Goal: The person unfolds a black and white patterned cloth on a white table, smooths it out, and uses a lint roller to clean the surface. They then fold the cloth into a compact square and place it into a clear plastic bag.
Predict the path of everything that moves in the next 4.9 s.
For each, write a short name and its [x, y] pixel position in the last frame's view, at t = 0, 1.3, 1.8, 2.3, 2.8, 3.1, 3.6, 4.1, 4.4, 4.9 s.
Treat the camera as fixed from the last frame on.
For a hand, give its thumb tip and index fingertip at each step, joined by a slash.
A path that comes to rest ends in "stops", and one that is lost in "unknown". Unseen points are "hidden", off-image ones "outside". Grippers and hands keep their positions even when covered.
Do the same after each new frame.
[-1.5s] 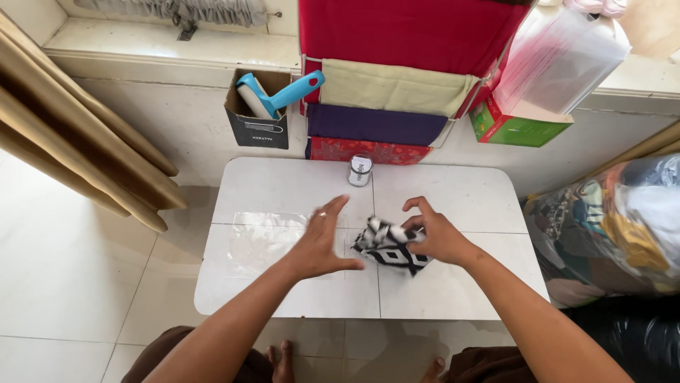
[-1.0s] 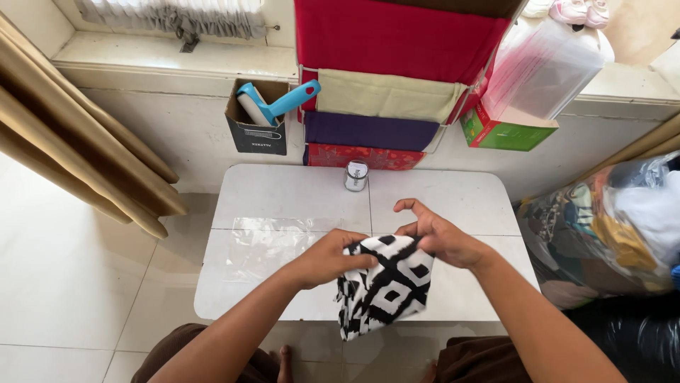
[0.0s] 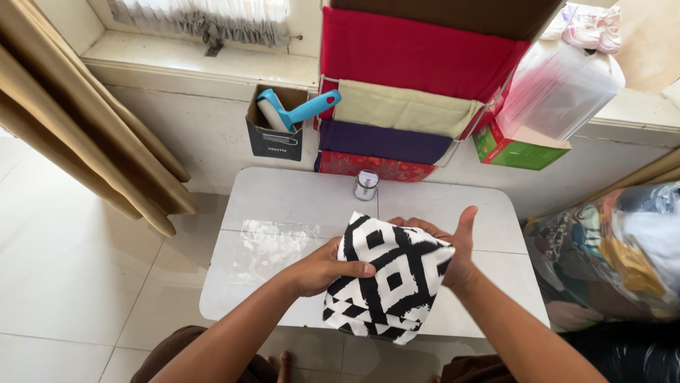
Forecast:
black and white patterned cloth: [387, 277] [386, 255] [390, 252] [390, 259] [365, 257] [386, 244] [375, 286] [388, 298] [390, 265] [377, 281]
clear plastic bag: [278, 250] [278, 250] [278, 250] [278, 250] [278, 250] [278, 250] [302, 250] [312, 254] stops
left hand: [369, 272]/[379, 256] [362, 252]/[366, 232] [360, 252]/[367, 232] [364, 266]/[372, 228] [359, 254]/[355, 238] [352, 223]/[356, 229] [344, 270]/[343, 259] [343, 258]/[345, 260] [342, 258]/[345, 260] [348, 258]/[351, 260]
right hand: [474, 209]/[405, 231] [406, 257]/[400, 238] [411, 256]/[409, 239] [409, 264]/[416, 251] [365, 310]/[371, 224] [389, 257]/[386, 217] [391, 291]/[369, 271] [392, 306]/[378, 285] [389, 275]/[383, 253] [398, 284]/[374, 275]

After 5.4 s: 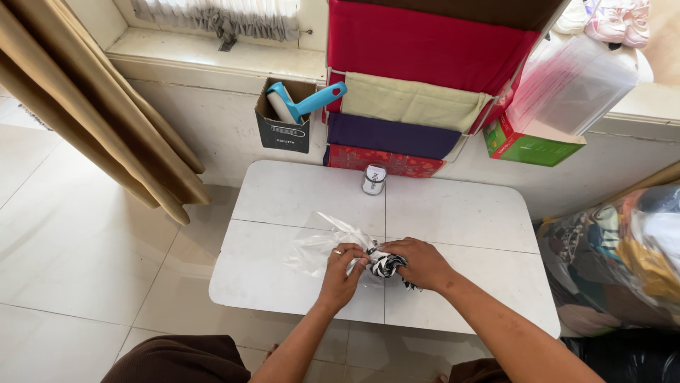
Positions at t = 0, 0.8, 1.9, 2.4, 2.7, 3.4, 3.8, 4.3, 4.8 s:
black and white patterned cloth: [387, 265] [386, 249] [385, 258] [381, 268] [379, 262] [372, 252] [367, 262] [375, 262] [369, 263]
clear plastic bag: [331, 245] [334, 231] [333, 234] [352, 249] [349, 239] [350, 236] [350, 236] [358, 236] [357, 240]
left hand: [366, 260]/[368, 258] [359, 255]/[342, 235] [389, 265]/[367, 239] [345, 255]/[378, 244] [347, 251]/[374, 244] [320, 234]/[365, 215] [350, 242]/[371, 233] [373, 254]/[375, 225] [347, 237]/[372, 232]
right hand: [404, 268]/[381, 253] [397, 258]/[385, 233] [393, 265]/[389, 234] [383, 271]/[383, 244] [400, 251]/[396, 244] [380, 271]/[372, 239] [349, 332]/[352, 245] [355, 344]/[354, 237] [351, 318]/[358, 258]

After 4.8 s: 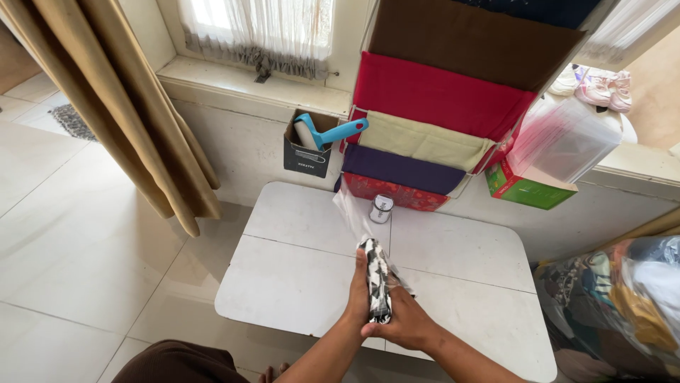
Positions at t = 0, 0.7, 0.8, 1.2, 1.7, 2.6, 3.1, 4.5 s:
black and white patterned cloth: [377, 281] [375, 270] [377, 264] [373, 254] [383, 244] [379, 262] [365, 274] [401, 255]
clear plastic bag: [370, 255] [374, 254] [375, 249] [372, 240] [387, 241] [382, 273] [371, 285] [415, 237]
left hand: [358, 255]/[380, 254] [356, 250]/[385, 256] [359, 252]/[385, 253] [375, 261]/[390, 251] [408, 303]/[415, 274] [325, 261]/[377, 251] [307, 254]/[364, 249] [383, 276]/[385, 244]
right hand: [360, 329]/[366, 277] [390, 302]/[378, 269] [390, 297]/[379, 262] [386, 292]/[375, 257] [385, 285]/[383, 246] [377, 309]/[366, 262] [374, 319]/[363, 274] [432, 255]/[430, 236]

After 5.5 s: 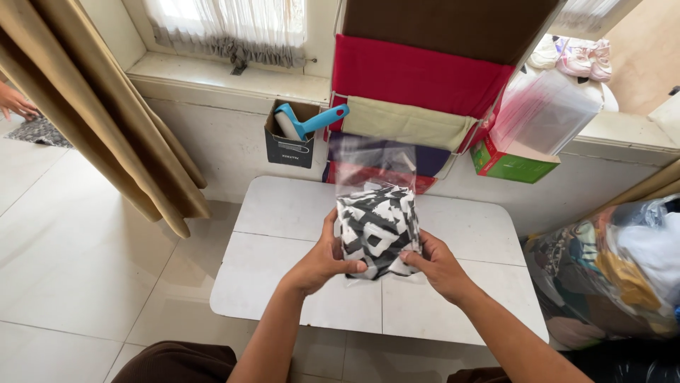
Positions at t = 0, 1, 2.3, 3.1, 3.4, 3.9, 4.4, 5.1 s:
black and white patterned cloth: [377, 232] [385, 239] [391, 248] [366, 248] [377, 252] [406, 239] [373, 258] [345, 261]
clear plastic bag: [376, 211] [387, 216] [399, 220] [362, 218] [383, 221] [432, 216] [392, 234] [365, 258]
left hand: [365, 265]/[341, 209] [363, 241]/[368, 240] [373, 259]/[371, 240] [346, 225]/[345, 217] [359, 229]/[363, 221] [367, 249]/[358, 206] [358, 255]/[354, 250] [365, 285]/[355, 252]
right hand: [402, 256]/[400, 243] [396, 256]/[398, 242] [401, 259]/[398, 242] [388, 289]/[386, 273] [386, 252]/[416, 217] [422, 247]/[424, 215] [400, 256]/[398, 245] [403, 261]/[409, 258]

